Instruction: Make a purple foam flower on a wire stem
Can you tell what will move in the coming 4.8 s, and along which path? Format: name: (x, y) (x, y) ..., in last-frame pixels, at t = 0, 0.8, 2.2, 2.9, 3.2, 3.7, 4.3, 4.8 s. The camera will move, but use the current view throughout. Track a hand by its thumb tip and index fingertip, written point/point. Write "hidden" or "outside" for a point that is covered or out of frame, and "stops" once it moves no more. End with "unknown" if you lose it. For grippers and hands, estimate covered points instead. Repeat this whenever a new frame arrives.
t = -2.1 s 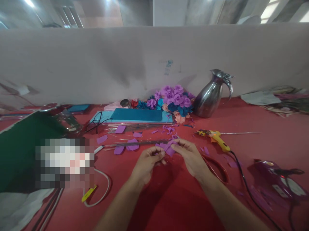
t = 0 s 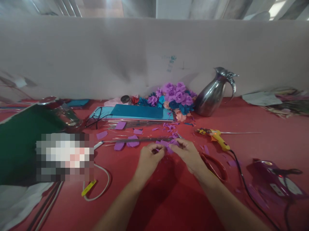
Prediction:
right hand: (170, 146)/(172, 149) (170, 146)/(172, 150) (170, 149)/(170, 150) (169, 148)/(168, 149) (169, 148)/(167, 149) (169, 148)/(167, 148) (169, 146)/(167, 145) (169, 147)/(169, 138)

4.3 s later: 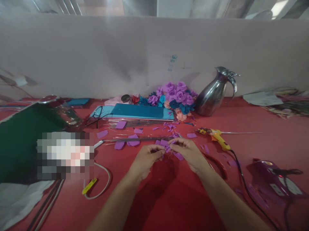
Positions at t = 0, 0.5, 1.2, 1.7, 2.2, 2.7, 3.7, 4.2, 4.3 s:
purple foam-wrapped wire stem: hidden hidden (159, 136) (158, 140) (157, 140) (152, 140) (156, 139) stops
left hand: (168, 152)/(168, 152) (167, 151)/(167, 151) (163, 146)/(161, 143) (164, 150)/(161, 151) (162, 150)/(160, 155) (159, 148)/(155, 153) (159, 148)/(157, 147) stops
right hand: (169, 146)/(168, 145) (169, 146)/(169, 138) (160, 153)/(159, 154) (159, 157)/(158, 160) (157, 159)/(157, 159) (157, 158)/(154, 157) stops

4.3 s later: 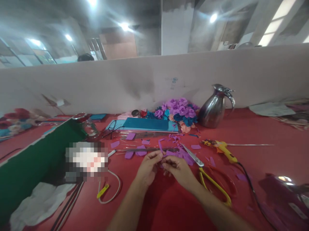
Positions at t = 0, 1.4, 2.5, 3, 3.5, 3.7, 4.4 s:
purple foam-wrapped wire stem: (160, 146) (163, 147) (157, 146) (155, 146) (154, 144) (143, 143) (145, 143)
left hand: (164, 155)/(165, 155) (166, 155)/(164, 158) (163, 154)/(160, 157) (161, 153)/(158, 157) (159, 153)/(156, 155) (150, 149)/(147, 151) (152, 150)/(149, 152)
right hand: (162, 164)/(161, 166) (163, 166)/(161, 168) (162, 169)/(159, 165) (161, 170)/(159, 167) (162, 169)/(160, 171) (162, 171)/(162, 175) (163, 170)/(161, 175)

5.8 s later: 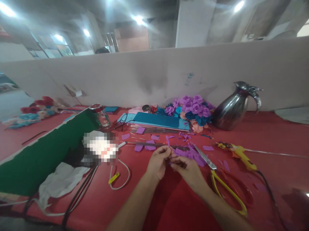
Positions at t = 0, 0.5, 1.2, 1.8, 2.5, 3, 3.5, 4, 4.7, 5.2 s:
purple foam-wrapped wire stem: (168, 141) (172, 143) (161, 138) (155, 135) (142, 138) (135, 140) (142, 140) (138, 140) (138, 139) (133, 138)
purple foam petal: (150, 146) (150, 146) (150, 146) (150, 146) (150, 146) (150, 146) (150, 146) (150, 146) (150, 146) (141, 148)
left hand: (173, 149)/(171, 150) (176, 151)/(174, 153) (166, 144)/(163, 145) (161, 142)/(158, 144) unknown
right hand: (172, 164)/(169, 162) (173, 164)/(171, 163) (173, 167)/(169, 169) (180, 162)/(177, 158) (169, 164)/(165, 166) (151, 152)/(149, 150) (153, 151)/(151, 150) (153, 149)/(150, 149) (152, 150)/(148, 149) (142, 152)/(140, 152)

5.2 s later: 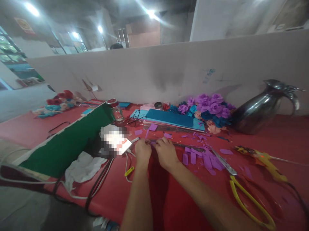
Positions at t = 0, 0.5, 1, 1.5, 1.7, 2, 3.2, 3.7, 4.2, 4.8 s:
purple foam-wrapped wire stem: (147, 134) (144, 134) (147, 135) (148, 130) (170, 134) (172, 135) (161, 132) (168, 135) (162, 132) (165, 135)
purple foam petal: (154, 144) (152, 144) (153, 143) (162, 143) (178, 148) (182, 147) (172, 142) (179, 148) (175, 144) (176, 149)
left hand: (147, 145)/(149, 143) (146, 143)/(149, 141) (146, 146)/(150, 142) (155, 138)/(157, 137) (183, 148)/(181, 145) (187, 150)/(184, 148) (174, 142)/(168, 142) (181, 148)/(177, 146) (176, 143)/(170, 142) (178, 147)/(172, 145)
right hand: (156, 149)/(154, 148) (155, 146)/(154, 149) (157, 144)/(154, 145) (167, 140)/(165, 141) (182, 147)/(180, 146) (187, 147)/(186, 147) (188, 148)/(182, 147) (182, 152)/(180, 155) (179, 166)/(178, 156) (188, 164)/(188, 147)

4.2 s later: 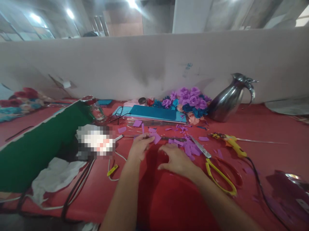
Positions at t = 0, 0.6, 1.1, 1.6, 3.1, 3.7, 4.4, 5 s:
yellow hot glue gun: (232, 142) (232, 142) (232, 142) (238, 138) (184, 160) (186, 158) (184, 166) (224, 139)
purple foam-wrapped wire stem: (143, 128) (146, 131) (156, 134) (158, 140) stops
purple foam petal: (156, 138) (157, 143) (164, 149) (162, 157) stops
left hand: (157, 137)/(152, 137) (159, 140)/(154, 140) (164, 147)/(161, 147) (162, 154)/(161, 153) (160, 156)/(160, 156) (159, 157)/(161, 157) (160, 157)/(160, 156) (161, 155)/(160, 153)
right hand: (161, 158)/(160, 149) (170, 155)/(170, 140) unknown

